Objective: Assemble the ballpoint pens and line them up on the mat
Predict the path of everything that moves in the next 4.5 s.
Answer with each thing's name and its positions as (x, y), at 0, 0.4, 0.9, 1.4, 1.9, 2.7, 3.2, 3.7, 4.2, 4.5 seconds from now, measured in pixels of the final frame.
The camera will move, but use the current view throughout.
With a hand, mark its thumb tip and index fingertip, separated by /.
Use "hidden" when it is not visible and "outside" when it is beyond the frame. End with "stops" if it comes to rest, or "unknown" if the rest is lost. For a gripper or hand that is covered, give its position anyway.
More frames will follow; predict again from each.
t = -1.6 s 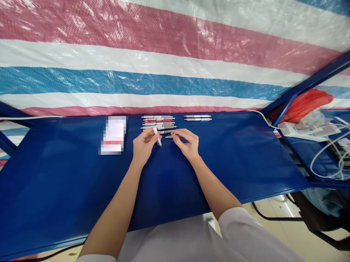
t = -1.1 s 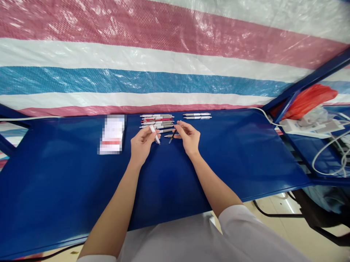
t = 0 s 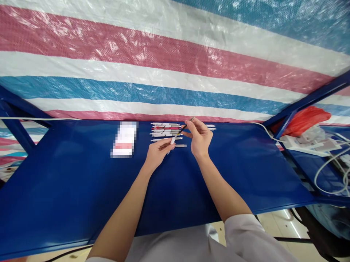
white pen barrel: (169, 144) (171, 144) (171, 143) (167, 142) (166, 141) (164, 144) (166, 148) (167, 147) (174, 143) (176, 140)
thin black ink refill: (182, 130) (176, 134) (177, 135) (172, 133) (172, 132) (174, 136) (175, 140) (176, 139) hidden hidden
gray pen grip tip: (180, 146) (180, 146) (180, 146) (180, 146) (178, 147) (196, 132) (193, 130) (189, 131) (186, 135) (187, 133)
left hand: (176, 144)/(175, 139) (176, 144)/(174, 139) (176, 144)/(176, 139) (171, 142)/(169, 138) (171, 142)/(169, 137) (171, 146)/(168, 140) (171, 149)/(170, 144) (171, 149)/(171, 144) (178, 145)/(178, 139) (179, 142)/(180, 138)
right hand: (188, 121)/(187, 118) (178, 130)/(178, 128) (178, 131)/(179, 130) (182, 136)/(179, 132) (179, 147)/(174, 147) (192, 129)/(193, 126) (193, 126)/(196, 123) (188, 128)/(190, 125) (186, 132)/(188, 131) (189, 130)/(190, 129)

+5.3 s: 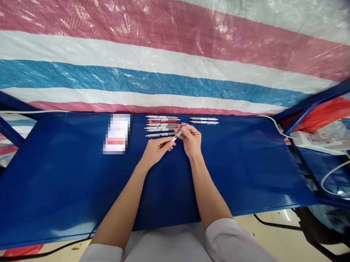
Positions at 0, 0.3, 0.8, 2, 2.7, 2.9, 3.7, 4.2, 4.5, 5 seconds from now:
white pen barrel: (173, 140) (172, 138) (173, 140) (174, 148) (172, 146) (172, 148) (174, 138) (176, 144) stops
left hand: (174, 142)/(176, 139) (172, 141)/(174, 136) (174, 143)/(175, 141) (177, 148)/(179, 148) (175, 146)/(178, 147) (175, 147)/(178, 151) (175, 141)/(177, 139) (178, 145)/(180, 147) (176, 143)/(177, 138) (177, 143)/(179, 143)
right hand: (182, 127)/(182, 126) (182, 126)/(187, 132) (184, 130)/(184, 126) (186, 131)/(188, 133) (183, 129)/(183, 128) (182, 130)/(181, 128) (183, 126)/(183, 123) (185, 129)/(186, 128) stops

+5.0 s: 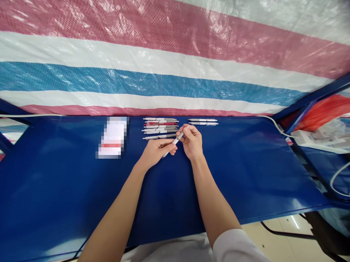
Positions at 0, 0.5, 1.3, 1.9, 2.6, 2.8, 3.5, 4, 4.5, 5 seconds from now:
white pen barrel: (174, 143) (173, 140) (173, 138) (174, 141) (174, 142) (171, 140) (174, 143) (173, 139) (172, 138) (162, 132)
left hand: (175, 145)/(178, 145) (173, 143)/(176, 141) (172, 141)/(175, 137) (175, 146)/(176, 145) (174, 145)/(175, 152) (171, 144)/(173, 140) (173, 146)/(174, 153) (170, 143)/(175, 141) (171, 142)/(174, 138) (166, 136)/(164, 132)

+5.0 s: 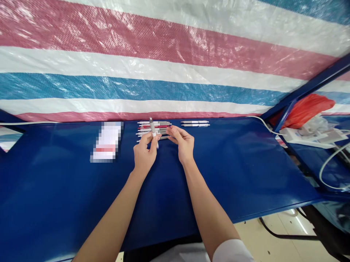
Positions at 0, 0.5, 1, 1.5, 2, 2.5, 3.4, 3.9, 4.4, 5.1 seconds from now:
white pen barrel: (154, 133) (151, 131) (180, 128) (191, 128) (188, 131) (188, 131) (192, 131) stops
left hand: (158, 137)/(157, 133) (153, 129)/(153, 132) (161, 144)/(162, 139) (166, 152)/(172, 147) (173, 164)/(178, 152) (173, 164)/(178, 153) unknown
right hand: (173, 128)/(170, 126) (165, 140)/(166, 134) (191, 127)/(191, 130) (202, 120)/(202, 118) (201, 122)/(200, 123) (207, 124)/(202, 130) (211, 126)/(206, 131) stops

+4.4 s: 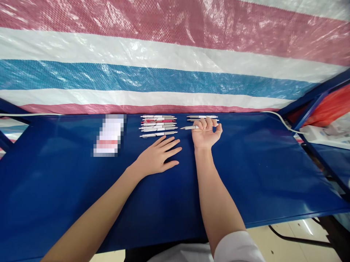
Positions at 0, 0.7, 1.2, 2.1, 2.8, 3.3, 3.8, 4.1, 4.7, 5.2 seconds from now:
white pen barrel: (199, 127) (197, 128) (197, 131) (192, 137) (186, 142) (198, 131) (198, 123) stops
left hand: (177, 162)/(182, 149) (177, 162)/(181, 150) (176, 158)/(180, 151) (178, 142)/(180, 138) (173, 149)/(175, 141) (172, 160)/(177, 150) (173, 161)/(181, 151) (172, 161)/(180, 150) stops
right hand: (220, 122)/(215, 128) (221, 121)/(215, 128) (229, 125)/(215, 132) (222, 124)/(211, 125) (184, 145)/(177, 142) (198, 132)/(194, 130) (201, 125)/(196, 124) (201, 122)/(196, 123) stops

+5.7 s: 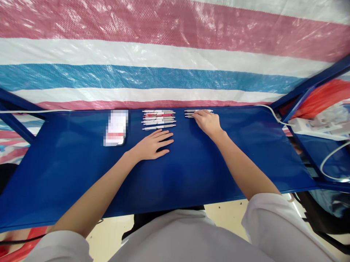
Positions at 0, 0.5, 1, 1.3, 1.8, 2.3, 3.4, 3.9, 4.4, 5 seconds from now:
white pen with gray grip: (159, 127) (159, 127) (159, 127) (159, 127) (159, 127) (163, 128) (167, 130) (168, 133) (169, 132) (169, 127)
left hand: (168, 150)/(175, 142) (168, 151)/(175, 142) (167, 149)/(173, 142) (163, 150)/(167, 142) (160, 143)/(164, 135) (162, 132)/(166, 129) (169, 134)/(169, 132) (172, 131)/(173, 134) (172, 131)/(174, 138) (171, 128)/(175, 129)
right hand: (196, 117)/(192, 117) (196, 116)/(192, 116) (189, 123)/(184, 120) (172, 141)/(170, 134) (168, 146)/(166, 138) (171, 145)/(168, 138) (174, 117)/(176, 120) (174, 114)/(176, 116) (175, 115)/(176, 116) (172, 117)/(175, 113)

